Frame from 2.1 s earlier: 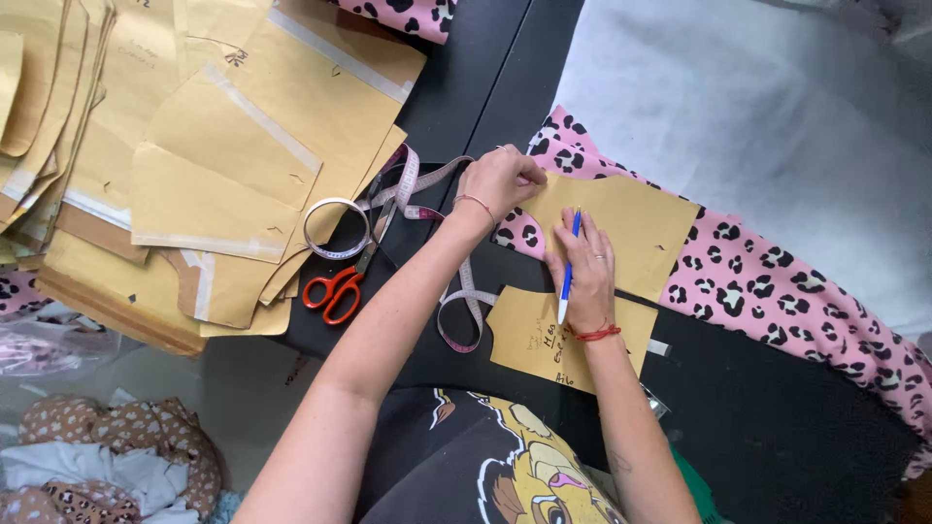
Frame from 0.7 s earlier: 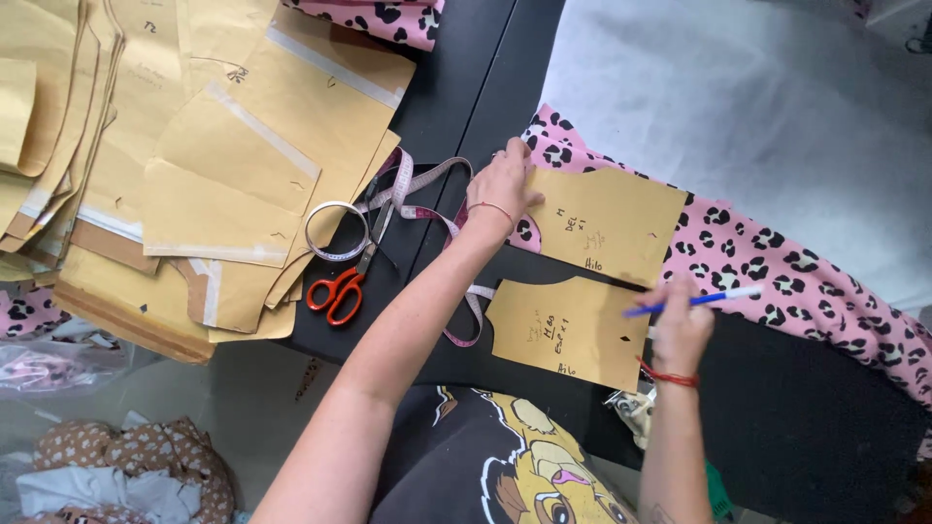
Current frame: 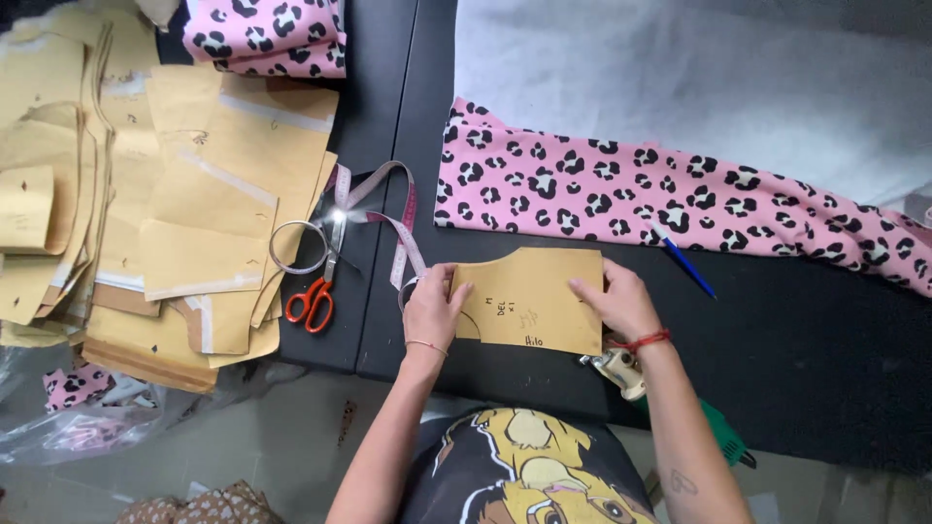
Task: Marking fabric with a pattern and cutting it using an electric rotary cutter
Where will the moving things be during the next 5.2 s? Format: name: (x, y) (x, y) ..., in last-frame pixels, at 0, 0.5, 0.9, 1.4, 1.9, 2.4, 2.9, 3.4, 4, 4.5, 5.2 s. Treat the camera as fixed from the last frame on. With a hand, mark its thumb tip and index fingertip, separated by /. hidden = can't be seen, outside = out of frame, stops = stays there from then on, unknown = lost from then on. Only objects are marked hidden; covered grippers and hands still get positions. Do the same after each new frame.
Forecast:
yellow pattern piece marked DEL: (527, 300) (777, 502) outside outside outside hidden hidden hidden hidden hidden hidden
yellow pattern piece marked ESP: (675, 353) (797, 400) hidden hidden hidden hidden hidden hidden hidden hidden hidden
pink and white measuring tape: (382, 218) (359, 204) hidden hidden hidden (338, 247) stops
green electric rotary cutter: (684, 410) (684, 410) (684, 410) (684, 410) (684, 410) (684, 410) (655, 414) (662, 362) (665, 309) (660, 297) (659, 261)
left hand: (465, 286)/(454, 268) (311, 229)/(302, 225) unknown
right hand: (582, 281)/(592, 267) outside outside outside outside outside (646, 446)/(679, 415) (650, 367)/(668, 358) (637, 287)/(661, 296) (626, 278)/(651, 291) (617, 238)/(640, 258)

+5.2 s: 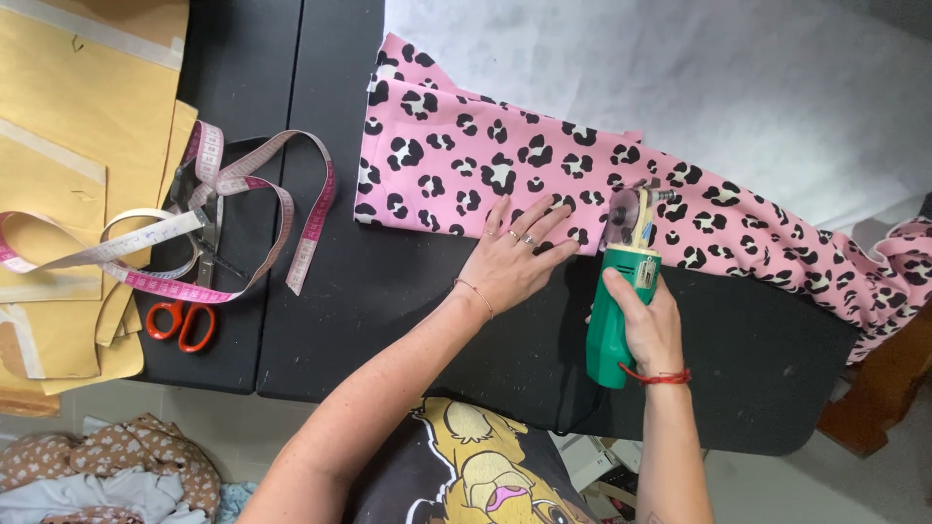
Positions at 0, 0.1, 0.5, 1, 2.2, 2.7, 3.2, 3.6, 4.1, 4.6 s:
green electric rotary cutter: (623, 285) (628, 276) (636, 251) (639, 241) (728, 154) (712, 138) (689, 131) (667, 123) (632, 111) (593, 100)
left hand: (552, 252)/(579, 238) (552, 252)/(579, 238) (551, 253)/(579, 238) (552, 252)/(580, 237) (585, 190)/(596, 157) stops
right hand: (585, 270)/(604, 283) (587, 262)/(605, 276) (590, 237)/(609, 254) (594, 229)/(614, 239) (729, 196)/(711, 153) (716, 173)/(689, 130) (695, 167)/(666, 121) (675, 159)/(643, 114) (637, 148)/(617, 105) (598, 139)/(583, 98)

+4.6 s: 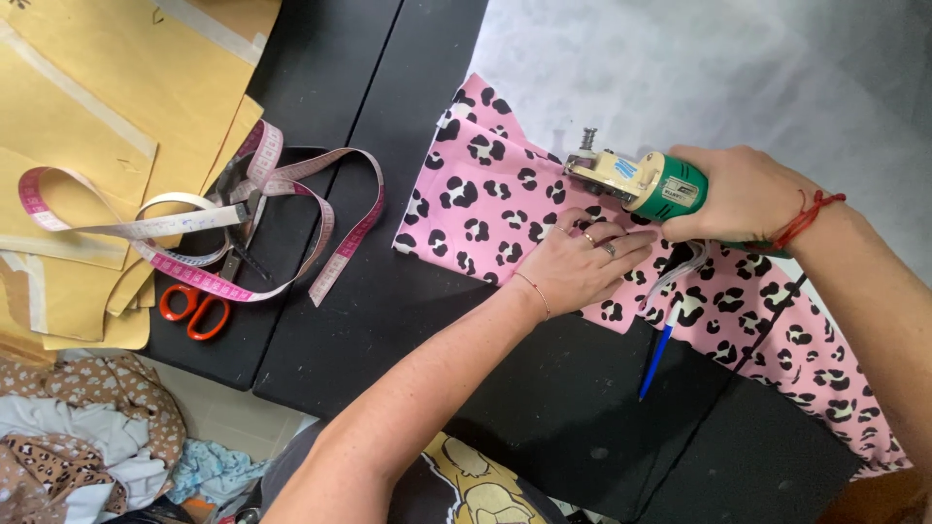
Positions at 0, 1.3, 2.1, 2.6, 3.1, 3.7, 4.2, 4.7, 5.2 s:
green electric rotary cutter: (667, 188) (586, 160) (509, 149) (636, 245) (638, 502) (501, 517) (484, 505) (488, 473) (476, 453)
pink leopard fabric panel with white backing: hidden (521, 238) (514, 233) (528, 231) (511, 306) (469, 386) stops
left hand: (629, 273)/(653, 243) (623, 271)/(640, 251) (629, 266)/(650, 243) (588, 315)/(591, 298) (479, 392)/(493, 349) (377, 474)/(392, 473) (375, 463)/(392, 467) (384, 461)/(395, 459) (379, 469)/(392, 461)
right hand: (666, 234)/(657, 184) (595, 209)/(592, 165) (497, 209)/(520, 155) (588, 299)/(636, 207) (602, 513)/(616, 491) outside/(504, 501) outside/(485, 488) (464, 503)/(491, 453) (453, 490)/(478, 426)

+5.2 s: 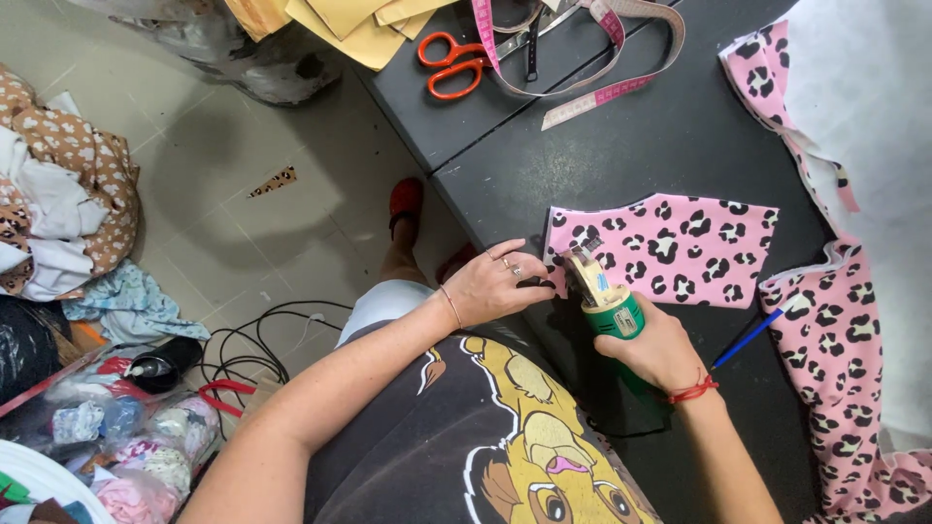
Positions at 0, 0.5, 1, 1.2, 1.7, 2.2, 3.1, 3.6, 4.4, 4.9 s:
green electric rotary cutter: (616, 323) (609, 313) (571, 306) (568, 295) (570, 260) (565, 240) (721, 444) (741, 463) (775, 495) (775, 495)
pink leopard fabric offcut strip: hidden hidden hidden hidden hidden (533, 250) (537, 268) outside hidden hidden
left hand: (540, 292)/(551, 291) (542, 268)/(533, 263) (540, 215)/(542, 227) (544, 217)/(543, 221) (546, 212)/(547, 213) (544, 206)/(546, 207) (552, 254)/(545, 222) outside (558, 236)/(554, 206) (581, 240)/(587, 228)
right hand: (588, 342)/(613, 308) (574, 342)/(601, 314) (541, 338)/(562, 336) (531, 329)/(560, 328) (535, 305)/(565, 308) (539, 287)/(571, 290) (661, 425)/(707, 450) unknown

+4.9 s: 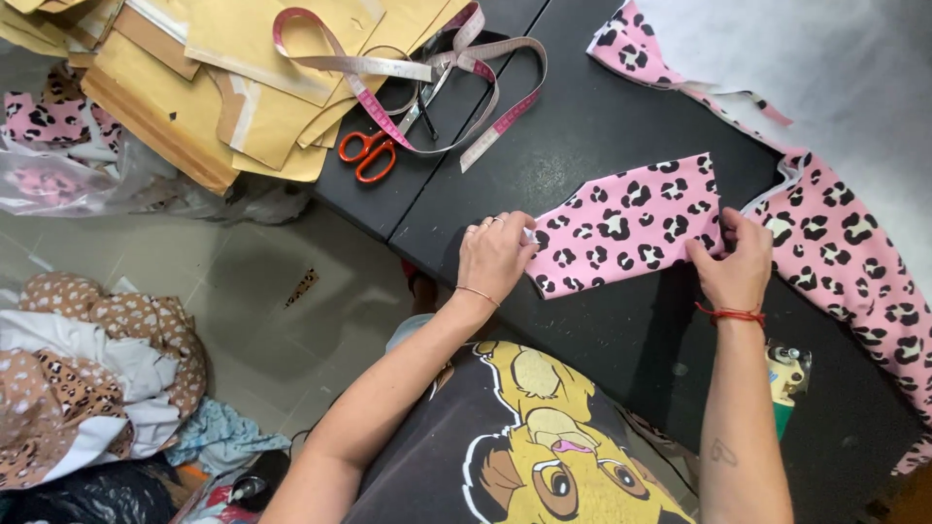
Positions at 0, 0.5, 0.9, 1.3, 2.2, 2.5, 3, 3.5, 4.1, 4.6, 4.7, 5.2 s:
green electric rotary cutter: (783, 400) (783, 400) (783, 400) (783, 400) (783, 400) (783, 400) (783, 400) (660, 417) (525, 358) (528, 350) (527, 345) (539, 324)
pink leopard fabric panel with white backing: (628, 227) (685, 101) (674, 210) (721, 171) (601, 176) stops
pink leopard fabric panel with white backing: hidden (652, 166) (562, 219) (612, 161) (608, 261) (606, 256) (599, 260) stops
left hand: (533, 246)/(531, 235) (569, 122)/(574, 122) (527, 190)/(545, 180) (556, 152)/(559, 142) (513, 244)/(505, 231) (509, 240)/(499, 226) (501, 245)/(496, 225) (500, 311)/(511, 307) (483, 312)/(504, 302) (486, 314)/(501, 303) (482, 316)/(498, 304) (477, 319)/(497, 305)
right hand: (694, 244)/(725, 210) (780, 131)/(779, 128) (772, 239)/(757, 211) (801, 212)/(801, 191) (687, 246)/(708, 261) (686, 237)/(697, 246) (748, 372)/(813, 379) (689, 433)/(668, 404) (543, 386)/(569, 362) (549, 372)/(570, 344) (544, 368)/(572, 341) (555, 351)/(578, 311)

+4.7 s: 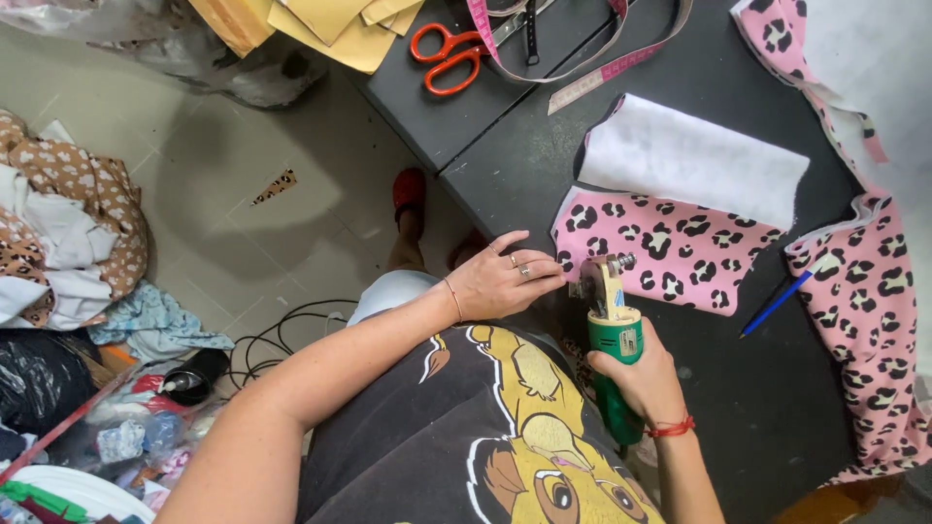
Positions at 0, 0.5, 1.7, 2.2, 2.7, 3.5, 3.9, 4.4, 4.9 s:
blue and white pen: (783, 295) (783, 295) (783, 295) (783, 295) (783, 295) (783, 295) (783, 295) (764, 292) (777, 288)
green electric rotary cutter: (616, 342) (623, 318) (781, 390) hidden hidden (797, 434) stops
pink leopard fabric panel with white backing: (693, 159) (693, 159) (693, 159) (693, 159) (693, 159) (750, 162) (719, 267) (679, 266) (671, 228)
pink leopard fabric panel with white backing: (666, 250) (666, 248) (667, 256) (667, 256) (667, 256) (667, 256) (667, 256) (709, 207) (711, 172)
tiny pink fabric scrap: hidden hidden (562, 273) (136, 18) hidden hidden hidden hidden hidden
left hand: (541, 288)/(563, 279) (537, 290)/(562, 281) (538, 289)/(556, 283) (140, 38)/(150, 41) outside (679, 125)/(679, 108) (622, 267)/(635, 286) (586, 246)/(574, 218) (643, 210)/(617, 183)
right hand: (587, 356)/(615, 332) (601, 340)/(628, 303) (736, 375)/(791, 404) unknown

